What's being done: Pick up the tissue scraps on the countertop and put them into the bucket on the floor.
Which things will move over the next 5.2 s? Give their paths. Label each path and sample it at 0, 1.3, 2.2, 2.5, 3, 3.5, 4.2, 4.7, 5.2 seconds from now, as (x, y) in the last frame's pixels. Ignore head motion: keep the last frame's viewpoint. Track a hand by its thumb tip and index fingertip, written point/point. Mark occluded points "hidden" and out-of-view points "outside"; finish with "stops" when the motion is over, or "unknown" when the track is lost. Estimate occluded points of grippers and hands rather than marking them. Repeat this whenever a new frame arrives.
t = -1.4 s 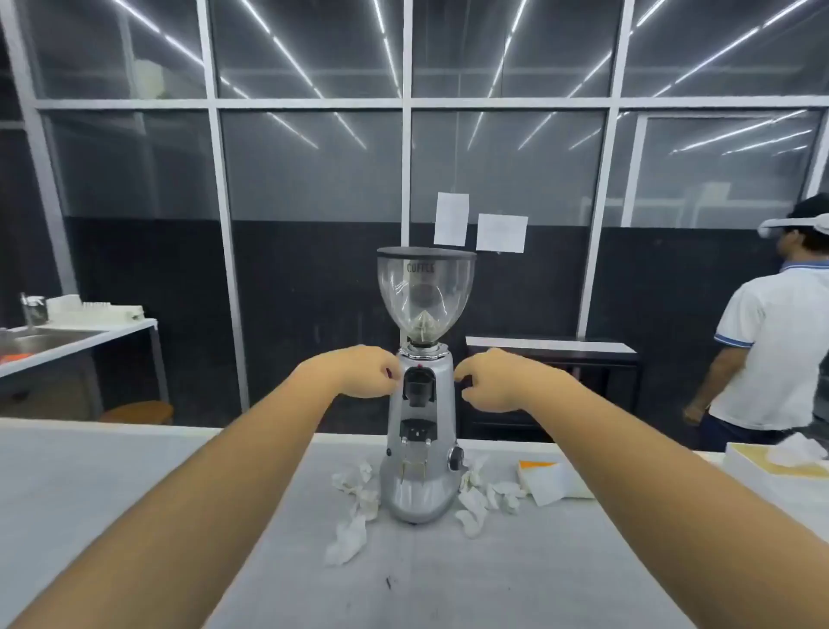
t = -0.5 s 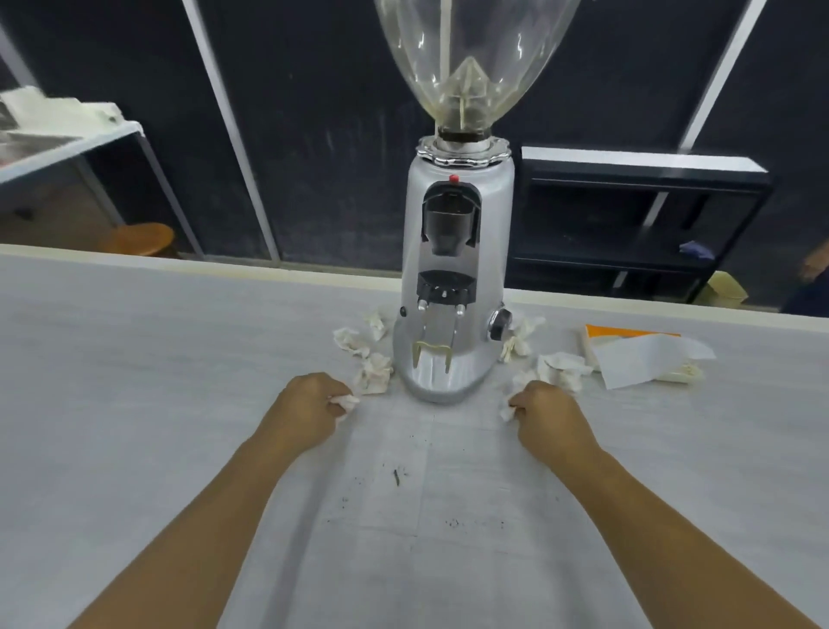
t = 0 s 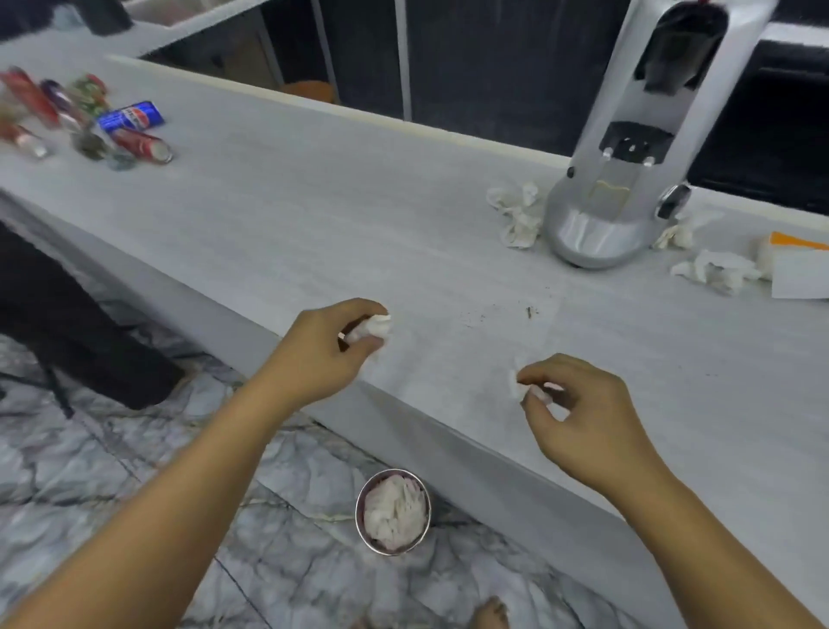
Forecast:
crumpled white tissue scrap: (370, 328) (382, 499) hidden hidden hidden hidden hidden hidden hidden
crumpled white tissue scrap: (531, 389) (404, 510) hidden hidden hidden hidden hidden hidden hidden
crumpled white tissue scrap: (522, 230) (522, 230) (522, 230) (522, 230) (530, 234) (525, 240) (345, 446) (357, 510) (393, 503)
crumpled white tissue scrap: (716, 270) (716, 270) (716, 270) (716, 270) (712, 256) (704, 282) (457, 495) (394, 518) (408, 505)
left hand: (382, 330)/(390, 321) (378, 515)/(377, 498) (541, 323)/(566, 320) (560, 253)/(568, 227) (524, 235)/(533, 236) (517, 242)/(527, 244) (327, 460)/(336, 453) (346, 520)/(349, 513) (382, 515)/(386, 498)
right hand: (532, 395)/(513, 389) (413, 524)/(409, 517) (649, 371)/(621, 356) (726, 294)/(734, 271) (707, 277)/(716, 264) (719, 285)/(714, 296) (468, 517)/(450, 514) (401, 526)/(394, 525) (409, 530)/(410, 518)

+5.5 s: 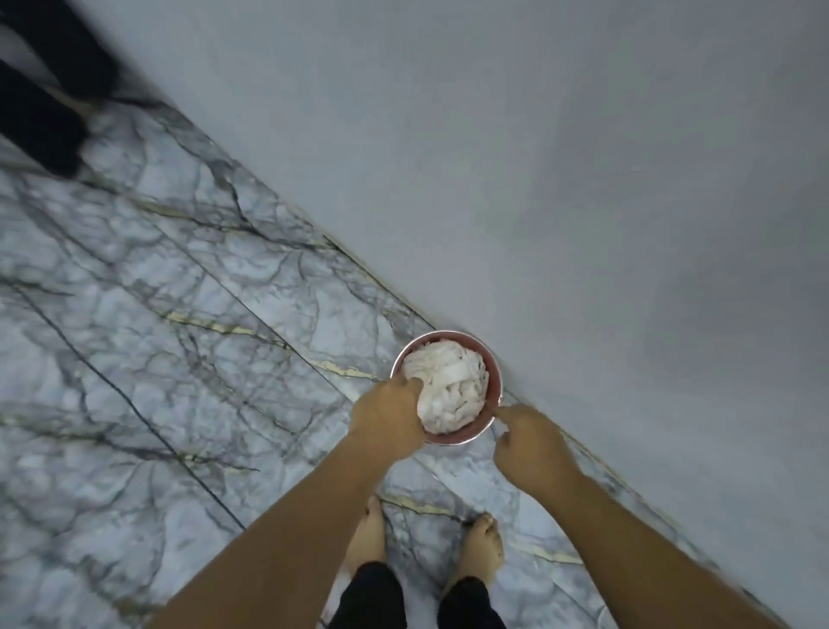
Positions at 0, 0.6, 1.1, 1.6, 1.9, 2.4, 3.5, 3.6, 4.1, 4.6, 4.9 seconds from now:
crumpled white tissue scrap: outside outside outside hidden hidden hidden (428, 387) (437, 383) hidden hidden hidden
crumpled white tissue scrap: hidden hidden hidden outside outside hidden (475, 384) (469, 375) hidden hidden hidden

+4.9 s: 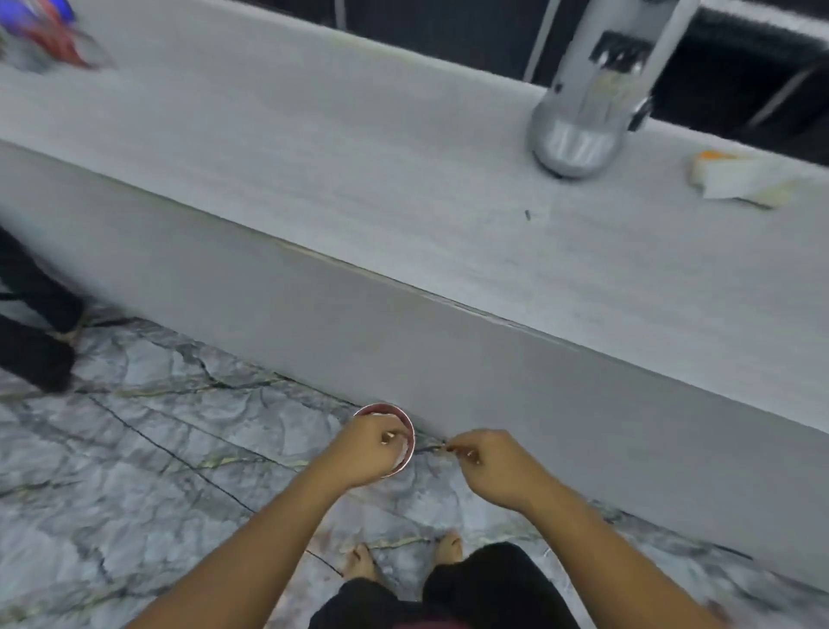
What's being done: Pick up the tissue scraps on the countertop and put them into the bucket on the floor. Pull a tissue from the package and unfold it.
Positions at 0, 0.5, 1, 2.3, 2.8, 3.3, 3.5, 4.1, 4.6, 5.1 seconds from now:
white tissue sheet: (738, 179) (738, 179) (738, 179) (762, 146) (813, 96) outside outside (803, 137) (818, 164) (821, 166)
orange and cream tissue package: (738, 178) (738, 178) (738, 178) (738, 178) (735, 165) (714, 182) (696, 183) stops
left hand: (397, 437)/(411, 437) (628, 292)/(649, 298) (728, 197)/(751, 193) (724, 140)/(724, 145) (770, 86)/(768, 95) (817, 30)/(817, 39) outside (754, 138)/(764, 105) (766, 158)/(779, 145) (783, 155)/(792, 153)
right hand: (466, 460)/(442, 454) (740, 319)/(723, 301) outside (795, 162)/(783, 149) outside outside outside (809, 156)/outside outside (812, 190)/outside

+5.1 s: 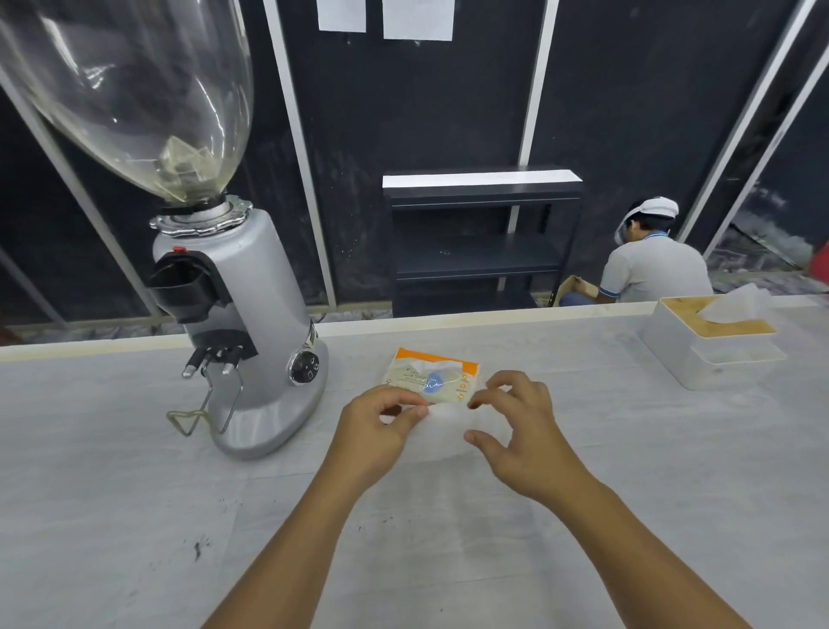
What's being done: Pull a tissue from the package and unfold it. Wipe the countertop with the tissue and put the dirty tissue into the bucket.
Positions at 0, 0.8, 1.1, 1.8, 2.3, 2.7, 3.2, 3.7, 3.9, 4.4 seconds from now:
white tissue sheet: (444, 429) (473, 459) (514, 491) (492, 510) (503, 515) (517, 497) stops
left hand: (422, 407)/(428, 405) (453, 406)/(462, 396) (489, 442)/(498, 416) (451, 455)/(468, 444) (274, 597)/(305, 576) outside outside outside outside outside
right hand: (467, 434)/(469, 401) (486, 449)/(493, 456) (545, 471)/(550, 474) (493, 520)/(501, 477) (474, 540)/(490, 491) outside outside outside outside outside

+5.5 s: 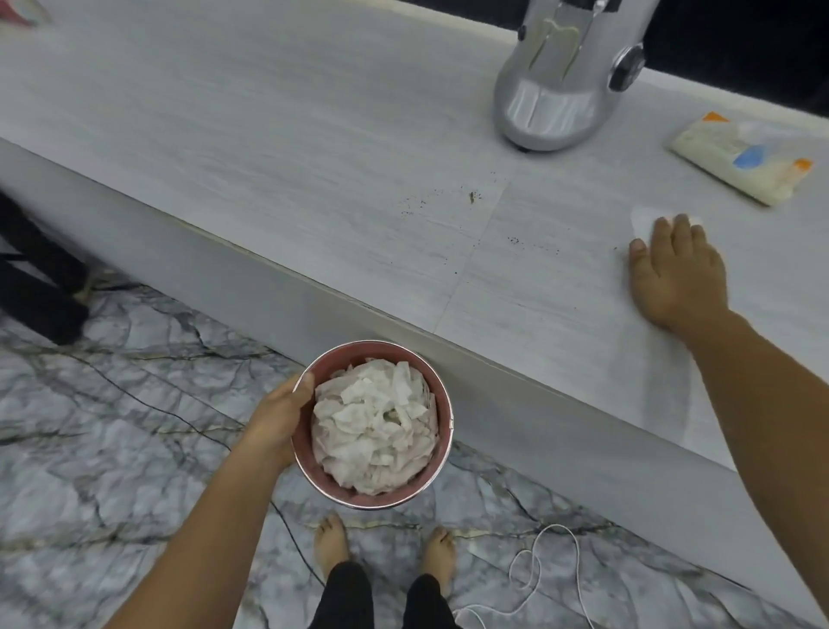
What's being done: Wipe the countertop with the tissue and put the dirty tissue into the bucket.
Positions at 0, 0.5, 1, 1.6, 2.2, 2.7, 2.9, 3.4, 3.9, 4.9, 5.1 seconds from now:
white tissue sheet: (661, 240) (462, 168) (360, 238) (397, 312) (700, 358) (713, 337) (670, 321) (498, 284) (370, 304) (701, 341) (700, 342)
round red bucket: (372, 424) (351, 418) (343, 410) (354, 415) (373, 426) (371, 427) (368, 426) (365, 425) (371, 425) (405, 443) (399, 441)
left hand: (312, 375)/(332, 378) (287, 371)/(308, 371) (281, 364)/(300, 361) (286, 382)/(305, 379) (309, 388)/(326, 386) (305, 383)/(323, 383) (307, 380)/(325, 380) (306, 378)/(323, 377) (308, 380)/(326, 376) (339, 405)/(360, 404) (335, 400)/(354, 399)
right hand: (637, 242)/(665, 226) (444, 179)/(455, 155) (351, 261)/(348, 225) (391, 340)/(389, 294) (727, 333)/(750, 323) (685, 298)/(720, 278) (636, 290)/(663, 260) (452, 254)/(464, 216) (360, 340)/(351, 293) (692, 346)/(713, 300) (696, 360)/(726, 329)

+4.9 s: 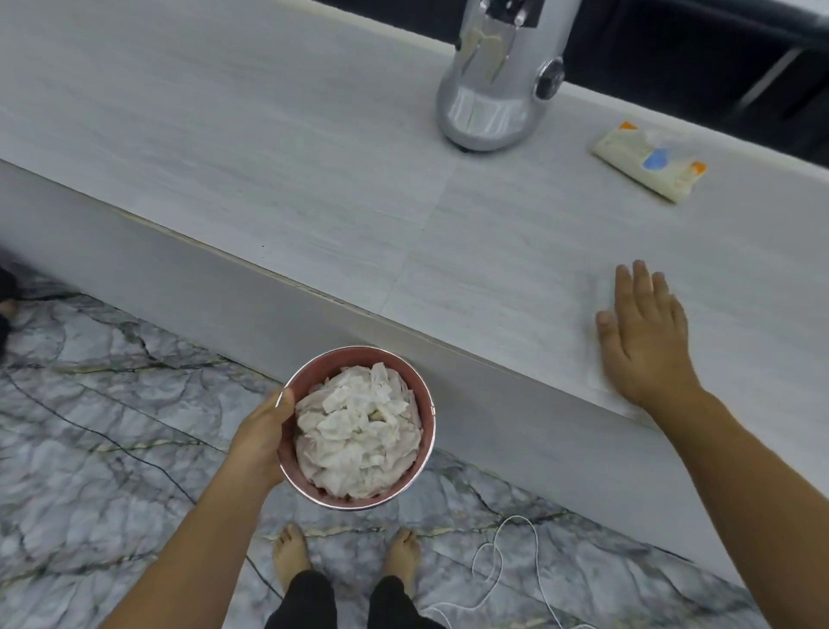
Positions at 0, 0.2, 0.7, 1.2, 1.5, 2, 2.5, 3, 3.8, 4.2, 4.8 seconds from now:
white tissue sheet: (619, 315) (619, 316) (499, 285) (322, 216) (227, 191) (230, 277) (664, 304) (639, 326) (461, 198) (275, 178) (211, 325)
round red bucket: (356, 427) (350, 424) (323, 414) (253, 381) (227, 367) (241, 375) (349, 414) (337, 414) (287, 397) (259, 383) (257, 385)
left hand: (288, 391)/(310, 391) (284, 386)/(304, 386) (257, 374)/(279, 374) (179, 356)/(202, 353) (158, 341)/(174, 336) (168, 351)/(192, 348) (275, 372)/(301, 371) (269, 367)/(295, 366) (224, 349)/(246, 348) (199, 335)/(219, 337) (198, 345)/(219, 344)
right hand: (605, 313)/(622, 273) (609, 326)/(635, 300) (488, 291)/(515, 260) (311, 225)/(333, 193) (231, 207)/(237, 175) (253, 294)/(238, 265) (674, 320)/(690, 312) (645, 332)/(661, 306) (447, 191)/(461, 169) (268, 188)/(280, 164) (219, 335)/(205, 312)

